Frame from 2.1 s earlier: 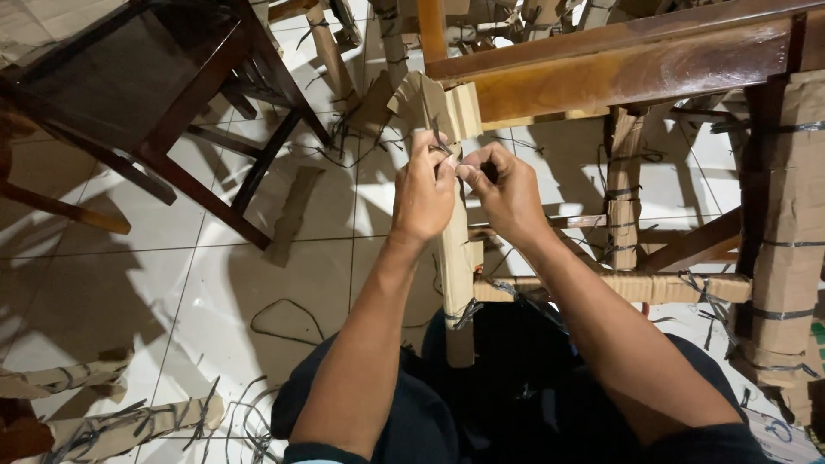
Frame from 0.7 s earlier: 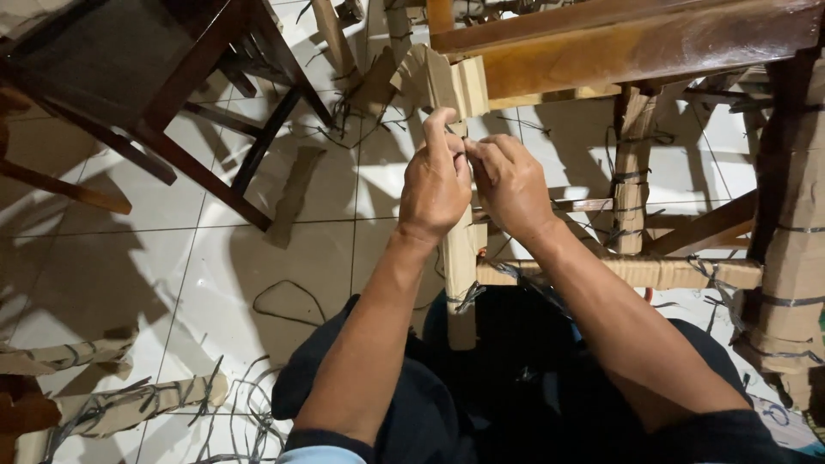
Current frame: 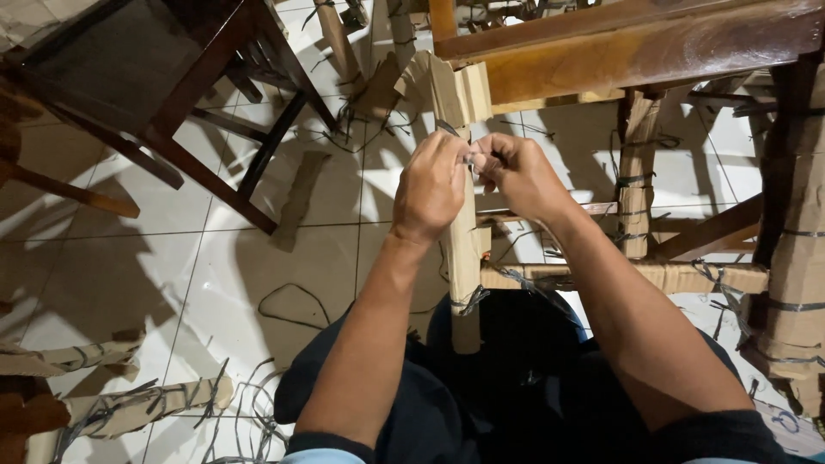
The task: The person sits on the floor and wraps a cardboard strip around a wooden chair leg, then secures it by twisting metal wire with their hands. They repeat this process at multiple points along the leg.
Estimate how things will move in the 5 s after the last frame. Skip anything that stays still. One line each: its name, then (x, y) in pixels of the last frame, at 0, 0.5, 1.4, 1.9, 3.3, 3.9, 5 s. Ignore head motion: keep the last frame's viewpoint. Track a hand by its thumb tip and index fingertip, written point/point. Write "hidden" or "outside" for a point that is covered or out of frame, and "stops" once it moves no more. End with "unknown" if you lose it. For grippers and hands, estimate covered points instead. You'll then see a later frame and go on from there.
dark plastic tying string: (464, 150) (463, 147) (462, 155) (460, 156) (453, 163) stops
left hand: (462, 160)/(470, 155) (471, 161)/(462, 162) (445, 162)/(441, 165) (437, 162)/(435, 162) (498, 231)/(477, 219) (475, 216)/(472, 214) (484, 221)/(487, 216)
right hand: (472, 161)/(474, 169) (470, 157)/(471, 159) (485, 152)/(495, 155) (482, 163)/(489, 173) (477, 267)/(477, 258) (468, 271)/(471, 246) (519, 330)/(519, 306)

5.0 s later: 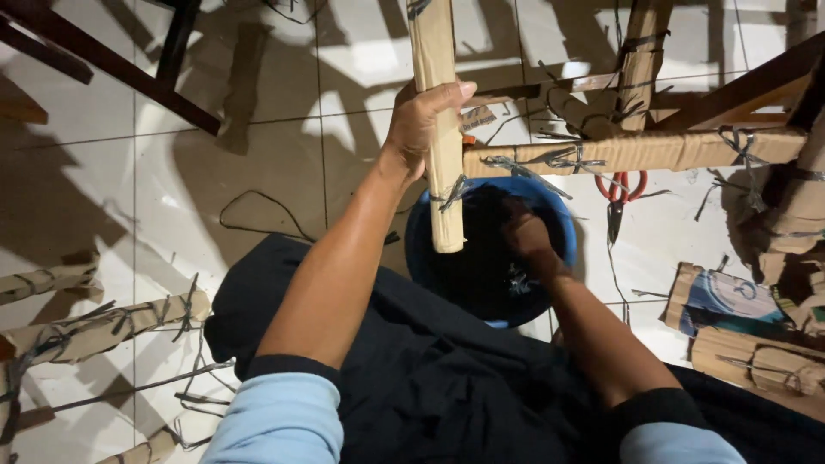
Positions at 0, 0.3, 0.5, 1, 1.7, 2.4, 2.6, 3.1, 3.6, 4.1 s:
dark plastic tying string: hidden hidden (503, 223) (538, 219) (541, 212) (547, 206) (550, 206) (603, 259) (573, 213) (539, 144)
left hand: (471, 90)/(473, 86) (471, 90)/(469, 87) (470, 91)/(470, 86) (471, 89)/(455, 92) (477, 90)/(459, 90) (477, 92)/(459, 92) (478, 91)/(458, 89) (475, 90)/(460, 89) (467, 112)/(454, 61) (506, 82)/(537, 92)
right hand: (502, 225)/(503, 199) (503, 232)/(504, 234) (510, 223)/(502, 220) (532, 217)/(537, 233) (554, 209)/(550, 216) (556, 215)/(567, 226) (559, 225)/(566, 231) (641, 172)/(629, 208) (580, 154)/(573, 188) (559, 172)/(550, 196)

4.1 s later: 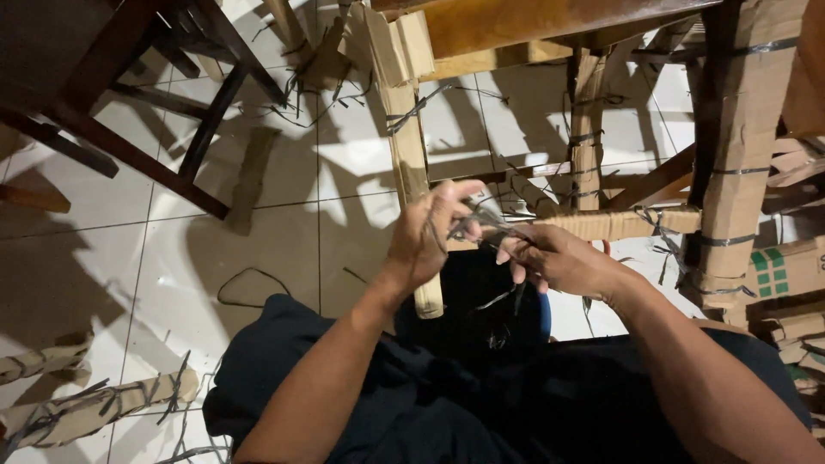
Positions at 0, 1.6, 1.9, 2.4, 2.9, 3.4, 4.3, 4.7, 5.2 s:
dark plastic tying string: (490, 224) (471, 236) (450, 221) (455, 221) (445, 220) (440, 214) (512, 234) (513, 193) (484, 148)
left hand: (454, 182)/(483, 187) (472, 235)/(456, 166) (451, 233)/(445, 175) (459, 235)/(460, 197) (448, 237)/(449, 201) (448, 237)/(450, 199) (486, 233)/(483, 265) (446, 174)/(447, 215) (365, 159)/(382, 164)
right hand: (511, 245)/(507, 264) (512, 288)/(510, 275) (507, 304)/(511, 302) (504, 279)/(514, 287) (479, 287)/(478, 276) (482, 291)/(484, 297) (546, 241)/(543, 260) (578, 201)/(581, 222) (587, 111)/(590, 134)

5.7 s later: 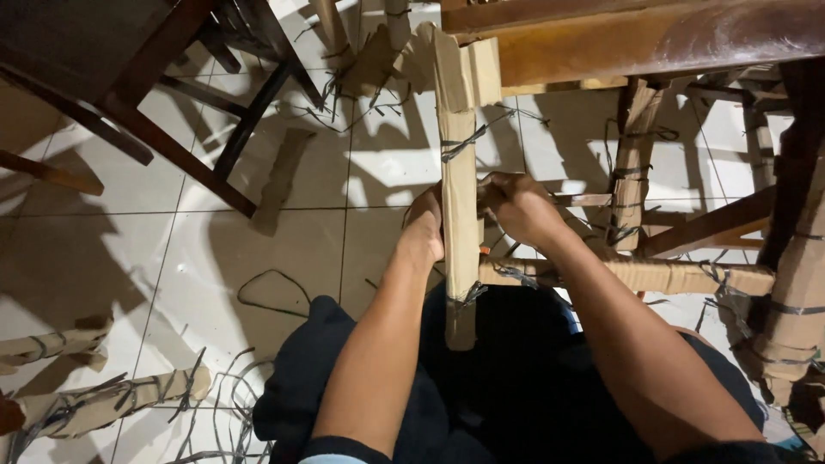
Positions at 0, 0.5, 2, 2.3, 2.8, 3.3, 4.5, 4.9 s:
left hand: (451, 171)/(466, 189) (414, 183)/(434, 192) (488, 211)/(478, 209) (487, 208)/(475, 214) (481, 198)/(473, 219) (479, 191)/(481, 215) (474, 187)/(472, 206) (471, 189)/(461, 211)
right hand: (486, 200)/(482, 205) (507, 207)/(509, 218) (507, 192)/(502, 162) (500, 201)/(506, 209) (500, 203)/(497, 185) (491, 207)/(494, 206) (528, 182)/(516, 204) (519, 214)/(519, 211)

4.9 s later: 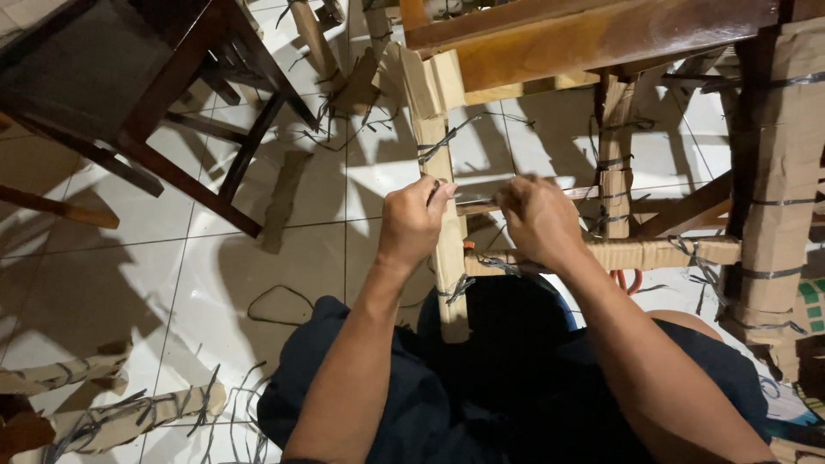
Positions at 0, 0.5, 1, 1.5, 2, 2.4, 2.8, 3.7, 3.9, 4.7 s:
dark plastic tying string: (464, 200) (456, 196) (446, 192) (448, 190) (445, 203) (443, 208) (445, 211) (445, 193) stops
left hand: (449, 185)/(442, 207) (455, 185)/(452, 207) (441, 177)/(439, 198) (440, 180)/(439, 191) (439, 219)/(447, 190) (447, 212)/(439, 210) (449, 210)/(437, 212) (422, 202)/(421, 209) (425, 207)/(424, 210) (418, 208)/(420, 210)
right hand: (499, 207)/(499, 204) (458, 204)/(457, 197) (452, 201)/(446, 180) (447, 197)/(447, 199) (450, 199)/(452, 210) (447, 198)/(452, 213) (446, 194)/(451, 214) (472, 185)/(477, 199) stops

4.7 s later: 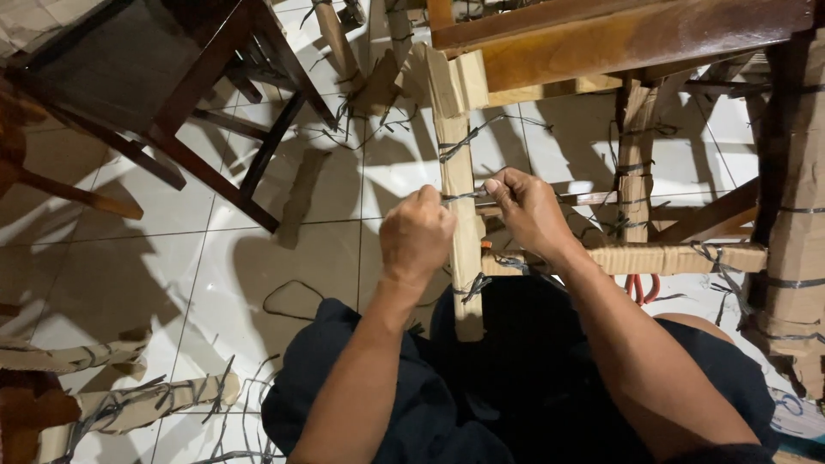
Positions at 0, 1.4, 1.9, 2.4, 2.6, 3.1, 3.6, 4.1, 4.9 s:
dark plastic tying string: (463, 196) (468, 197) (478, 201) (483, 201) (488, 201) (483, 181) (474, 187) (469, 178) (475, 187)
left hand: (437, 205)/(439, 208) (452, 183)/(454, 201) (479, 174)/(477, 196) (483, 196)/(484, 189) (485, 202)/(488, 192) (484, 192)/(475, 199) (474, 183)/(475, 181) (469, 183)/(462, 172) (472, 204)/(472, 159)
right hand: (489, 186)/(495, 204) (483, 206)/(485, 214) (490, 212)/(489, 215) (515, 223)/(508, 215) (503, 207)/(505, 219) (496, 190)/(490, 167) (491, 204)/(492, 213) (474, 198)/(476, 189) (483, 186)/(486, 186)

